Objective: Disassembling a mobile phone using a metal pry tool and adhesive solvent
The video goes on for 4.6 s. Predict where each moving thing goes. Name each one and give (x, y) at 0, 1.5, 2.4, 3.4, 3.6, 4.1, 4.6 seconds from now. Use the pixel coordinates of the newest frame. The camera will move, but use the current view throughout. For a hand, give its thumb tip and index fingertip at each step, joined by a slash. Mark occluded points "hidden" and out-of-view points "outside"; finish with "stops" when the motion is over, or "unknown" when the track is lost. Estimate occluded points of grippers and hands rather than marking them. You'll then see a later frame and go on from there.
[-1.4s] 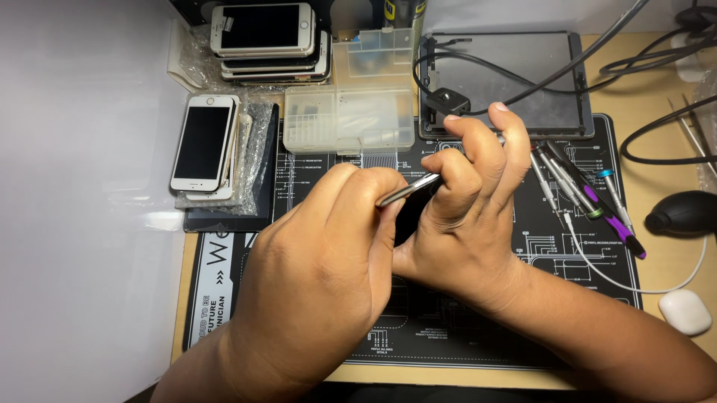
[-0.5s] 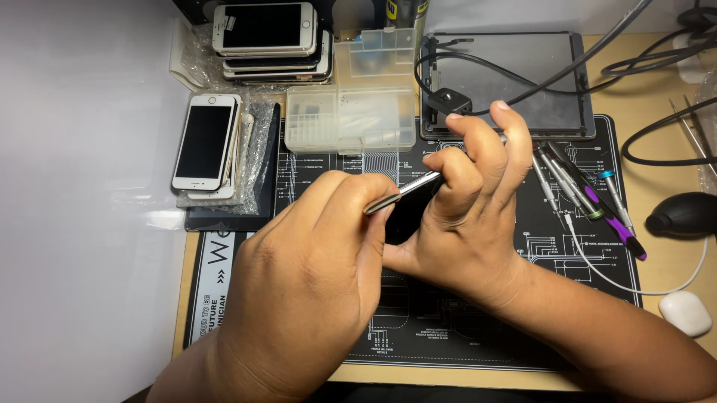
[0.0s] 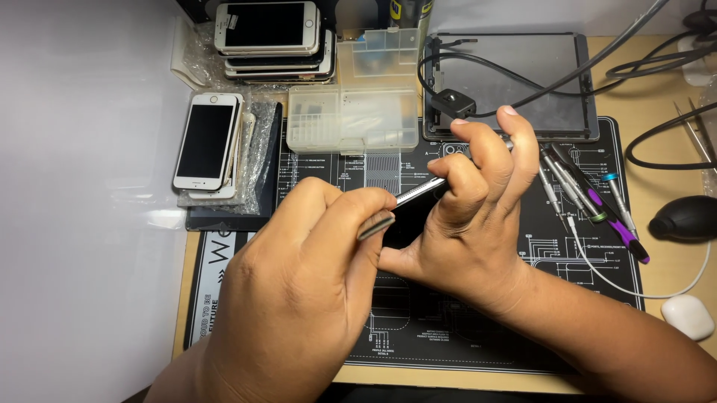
black-screen phone with silver frame: (428, 199) (412, 195) (413, 200) (436, 193) (434, 192) (426, 185) (430, 184)
flat metal pry tool: (376, 224) (338, 193) (325, 220) (349, 169) (350, 155) (324, 158) (327, 158)
left hand: (380, 221)/(386, 200) (360, 207)/(364, 213) (354, 216)/(363, 209) (366, 187)/(379, 183) (363, 179)/(373, 171) (347, 172)/(358, 175) (348, 174)/(361, 169)
right hand: (358, 217)/(444, 172) (357, 216)/(407, 206) (355, 220)/(395, 206) (368, 212)/(402, 192) (364, 212)/(395, 189) (385, 194)/(382, 181) (376, 194)/(392, 181)

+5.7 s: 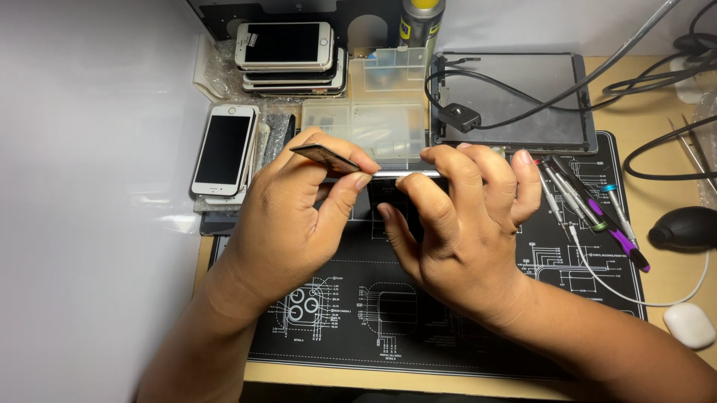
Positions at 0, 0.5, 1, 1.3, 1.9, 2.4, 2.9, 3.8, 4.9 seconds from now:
black-screen phone with silver frame: (437, 188) (439, 183) (434, 178) (436, 182) (437, 184) (439, 184) (432, 190) (449, 181) (447, 180)
flat metal pry tool: (328, 159) (336, 140) (333, 124) (333, 127) (357, 164) (355, 162) (328, 177) (351, 159) (347, 154)
small translucent solvent bottle: (497, 153) (497, 153) (497, 153) (497, 153) (497, 153) (497, 153) hidden hidden (519, 158)
left hand: (359, 171)/(370, 173) (369, 157)/(380, 159) (369, 146)/(380, 143) (372, 154)/(380, 149) (384, 175)/(396, 174) (386, 174)/(397, 171) (364, 192)/(373, 185) (377, 178)/(375, 184) (373, 176)/(379, 175)
right hand: (385, 201)/(410, 185) (407, 183)/(416, 172) (409, 171)/(419, 163) (408, 181)/(422, 171) (424, 189)/(429, 181) (427, 187)/(429, 180) (417, 204)/(401, 193) (512, 161)/(518, 120) (522, 181)/(515, 151)

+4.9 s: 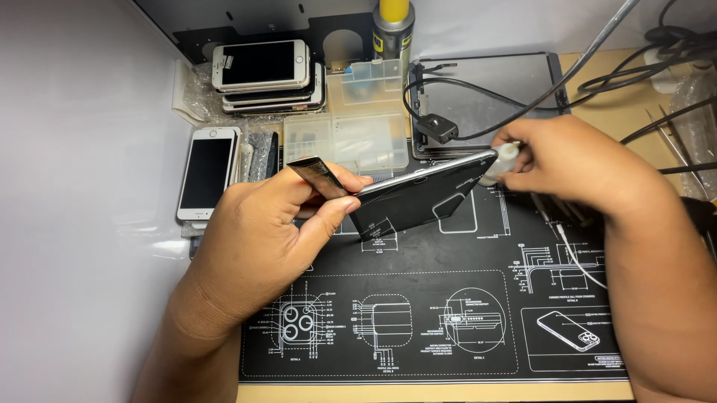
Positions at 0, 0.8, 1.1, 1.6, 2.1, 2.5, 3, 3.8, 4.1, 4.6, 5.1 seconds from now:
black-screen phone with silver frame: (421, 198) (418, 195) (419, 193) (464, 171) (457, 175) (454, 181) (424, 187) (427, 183) (435, 187) (427, 185) (428, 184)
flat metal pry tool: (320, 179) (316, 179) (319, 179) (372, 136) (367, 135) (364, 140) (356, 141) (349, 157) (355, 177) (342, 182) (342, 174)
small translucent solvent bottle: (501, 162) (509, 164) hidden hidden hidden hidden hidden (514, 154) stops
left hand: (348, 200)/(354, 197) (348, 200)/(356, 194) (347, 199)/(358, 190) (391, 161)/(395, 157) (390, 162)/(399, 139) (382, 166)/(391, 159) (384, 171)/(386, 167) (385, 173)/(390, 170) (398, 186)/(399, 179) (377, 183)/(380, 177) (385, 183)/(384, 176)
right hand: (505, 185)/(496, 155) (518, 202)/(520, 177) (478, 175)/(457, 178) (519, 164)/(505, 173) (527, 138)/(498, 150) (532, 198)/(544, 185) (430, 188)/(422, 178) (428, 188)/(420, 175) (442, 197)/(432, 182) (434, 186)/(416, 178) (439, 179)/(427, 175)

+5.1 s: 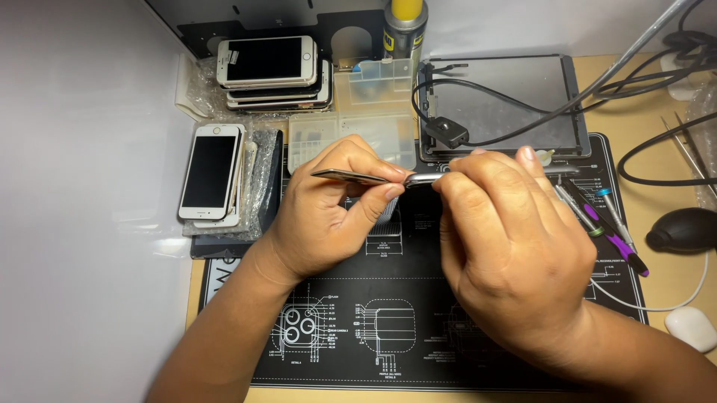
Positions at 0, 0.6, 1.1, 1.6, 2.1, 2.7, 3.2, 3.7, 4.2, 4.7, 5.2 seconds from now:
black-screen phone with silver frame: (443, 190) (457, 196) (471, 195) (477, 196) (487, 197) (508, 196) (524, 190) (528, 183) (530, 183) (531, 179) (524, 179)
flat metal pry tool: (353, 177) (381, 187) (395, 189) (402, 189) (411, 197) (430, 209) (432, 212) stops
left hand: (397, 187)/(397, 180) (413, 196)/(418, 188) (419, 199)/(421, 191) (418, 205)/(420, 196) (424, 211)/(424, 202) (444, 224)/(438, 216) (443, 224)/(435, 217) (434, 224)/(416, 222) (429, 227)/(418, 223) (426, 227)/(415, 223) (421, 227)/(409, 226)
right hand: (455, 185)/(442, 181) (487, 181)/(474, 177) (509, 175)/(493, 174) (519, 176)/(501, 172) (532, 182)/(519, 177) (494, 187)/(539, 191) (512, 169)/(551, 172) (519, 162)/(563, 166) (524, 163)/(571, 165) (524, 161)/(568, 163) (539, 151)/(581, 158)

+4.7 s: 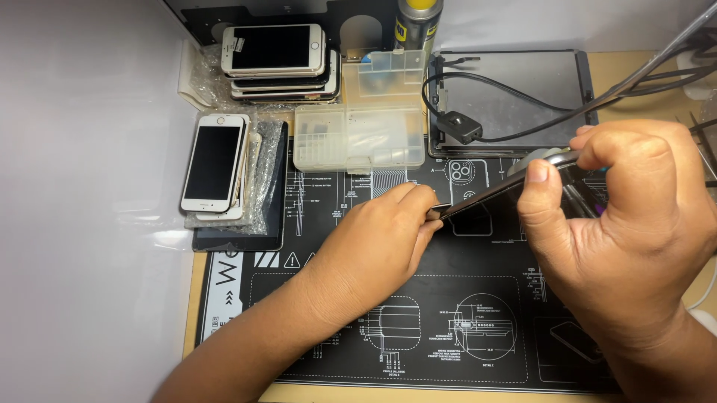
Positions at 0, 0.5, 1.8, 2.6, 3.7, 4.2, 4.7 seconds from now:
black-screen phone with silver frame: (549, 179) (542, 179) (540, 183) (544, 189) (505, 212) (494, 216) (490, 211)
flat metal pry tool: (438, 212) (436, 212) (426, 215) (432, 216) (427, 229) (421, 233) (410, 220)
left hand: (434, 226)/(423, 222) (429, 225)/(417, 224) (418, 232)/(406, 225) (437, 230)/(417, 225) (466, 235)/(463, 216) (465, 241)/(463, 217) (464, 233)/(456, 206)
right hand: (543, 160)/(589, 163) (558, 150)/(603, 158) (548, 160)/(592, 161) (535, 169)/(575, 171) (527, 214)/(519, 213) (511, 222)/(505, 218) (506, 215)/(504, 211)

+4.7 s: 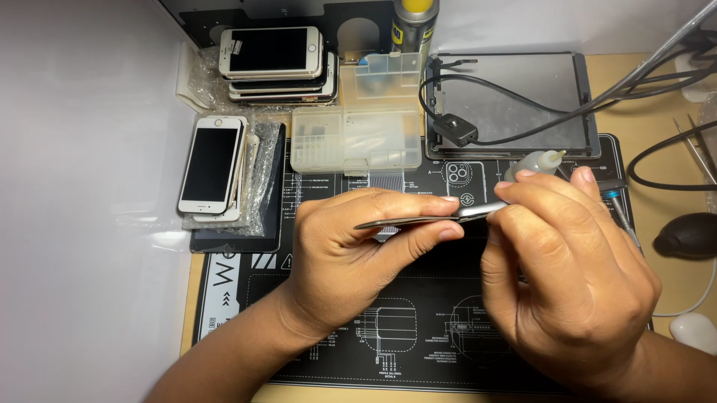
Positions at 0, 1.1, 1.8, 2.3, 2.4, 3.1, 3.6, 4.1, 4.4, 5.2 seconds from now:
black-screen phone with silver frame: (484, 213) (485, 208) (476, 195) (475, 198) (477, 199) (476, 198) (483, 197) (488, 199) (484, 197) (464, 204)
flat metal pry tool: (403, 222) (394, 211) (395, 201) (403, 197) (405, 195) (418, 211) (454, 198) (462, 215) (458, 185) (473, 110)
left hand: (457, 234)/(449, 208) (445, 225)/(435, 212) (434, 207)/(427, 191) (442, 207)/(435, 194) (444, 209)/(436, 193) (452, 215)/(449, 200) (474, 210)/(468, 193) (460, 207)/(476, 198) (474, 204)/(472, 185) (511, 260)/(408, 139)
right hand: (500, 217)/(497, 213) (535, 190)/(548, 148) (534, 175)/(517, 193) (527, 177)/(507, 195) (526, 179)/(507, 197) (523, 180)/(508, 197) (522, 180)/(505, 195) (520, 183)/(504, 200) (524, 183)/(504, 196) (512, 193)/(497, 181)

